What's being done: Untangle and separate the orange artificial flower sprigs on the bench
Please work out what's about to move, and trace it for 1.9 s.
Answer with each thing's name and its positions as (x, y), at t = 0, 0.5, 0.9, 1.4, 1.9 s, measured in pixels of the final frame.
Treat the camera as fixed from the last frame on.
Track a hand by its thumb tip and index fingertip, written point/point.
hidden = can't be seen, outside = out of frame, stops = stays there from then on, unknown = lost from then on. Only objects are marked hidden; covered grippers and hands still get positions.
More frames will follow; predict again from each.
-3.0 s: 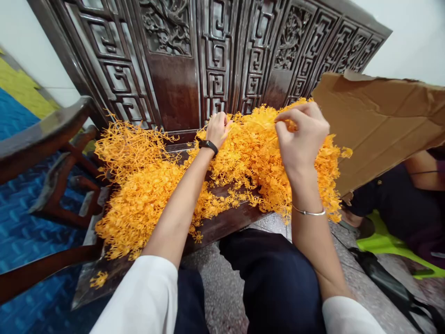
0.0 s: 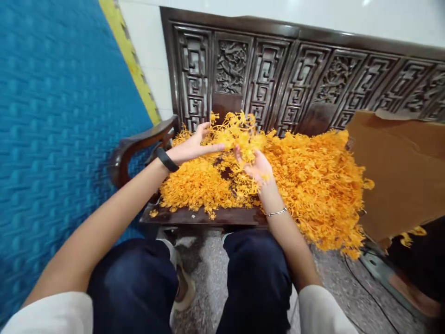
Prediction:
orange artificial flower sprig: (236, 136) (178, 166) (180, 138) (167, 121) (144, 125)
left hand: (225, 149)/(214, 122) (146, 144)/(148, 142) (130, 117)/(131, 122) (134, 72)/(165, 83) (112, 63)/(161, 87)
right hand: (246, 150)/(239, 141) (195, 180)/(192, 168) (223, 142)/(227, 136) (187, 116)/(186, 109) (161, 130)/(161, 106)

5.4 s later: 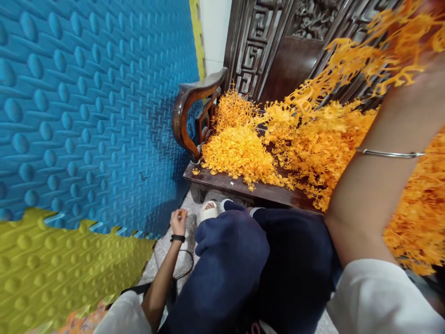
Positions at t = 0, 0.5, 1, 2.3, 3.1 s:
orange artificial flower sprig: hidden (409, 37) (402, 35) (223, 160) (199, 197)
left hand: (189, 212)/(187, 209) (225, 127)/(227, 124) (225, 119)/(227, 117) (237, 116)/(235, 112) (229, 158)/(223, 168)

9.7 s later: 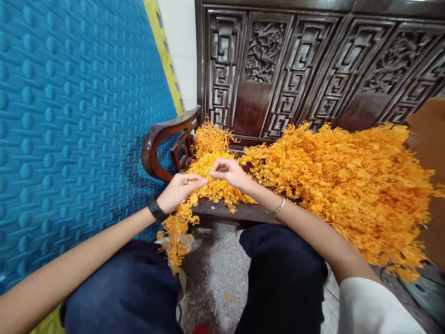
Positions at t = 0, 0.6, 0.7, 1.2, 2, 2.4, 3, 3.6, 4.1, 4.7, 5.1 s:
orange artificial flower sprig: (178, 227) (193, 227) (192, 227) (197, 224) (178, 229) (179, 232) (186, 226) (186, 219) (183, 230) (188, 230) (190, 225)
left hand: (210, 184)/(208, 188) (207, 184)/(200, 196) (206, 184)/(200, 194) (206, 188)/(203, 188) (203, 177)/(201, 185) (199, 182)/(197, 189) (193, 185)/(188, 188) (199, 185)/(195, 187) (198, 186)/(195, 189) (197, 186)/(193, 187) (199, 191)/(191, 180)
right hand: (205, 177)/(212, 176) (234, 155)/(234, 153) (233, 158)/(232, 156) (230, 163)/(229, 162) (206, 169)/(212, 171) (238, 147)/(241, 150) (229, 171)/(230, 166) (200, 180)/(207, 179) (232, 149)/(234, 153) (234, 168)/(236, 166) (206, 186)/(205, 184)

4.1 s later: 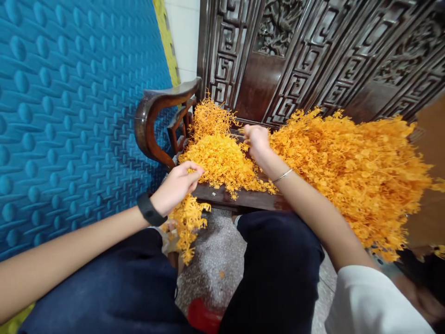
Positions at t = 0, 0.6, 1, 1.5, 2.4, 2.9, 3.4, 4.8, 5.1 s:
orange artificial flower sprig: (188, 218) (193, 217) (195, 212) (187, 213) (194, 207) (189, 214) (194, 223) (201, 206) (196, 205)
left hand: (204, 170)/(201, 172) (203, 169)/(198, 171) (205, 176)/(195, 162) (208, 178)/(196, 174) unknown
right hand: (239, 132)/(241, 135) (237, 154)/(240, 151) (212, 170)/(210, 168) (199, 174)/(205, 173) (205, 146)/(210, 147) (260, 121)/(259, 124) (239, 153)/(240, 152) (197, 187)/(206, 157) (207, 169)/(206, 167)

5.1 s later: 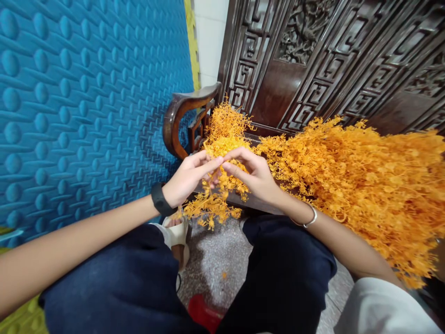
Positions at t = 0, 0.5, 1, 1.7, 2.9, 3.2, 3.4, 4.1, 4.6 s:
orange artificial flower sprig: (213, 197) (205, 217) (212, 203) (213, 197) (206, 195) (203, 205) (203, 204) (210, 205) (214, 188)
left hand: (226, 160)/(216, 168) (217, 156)/(206, 167) (229, 164)/(225, 167) (233, 168)/(228, 161) (223, 155)/(216, 165) (212, 159)/(206, 167) (215, 164)/(210, 170) (219, 161)/(215, 167) (225, 182)/(215, 174)
right hand: (226, 165)/(224, 164) (273, 136)/(272, 138) (254, 156)/(254, 154) (218, 185)/(221, 185) (235, 126)/(229, 144) (255, 149)/(254, 153) (252, 156)/(253, 150) (224, 187)/(208, 173) (219, 181)/(223, 172)

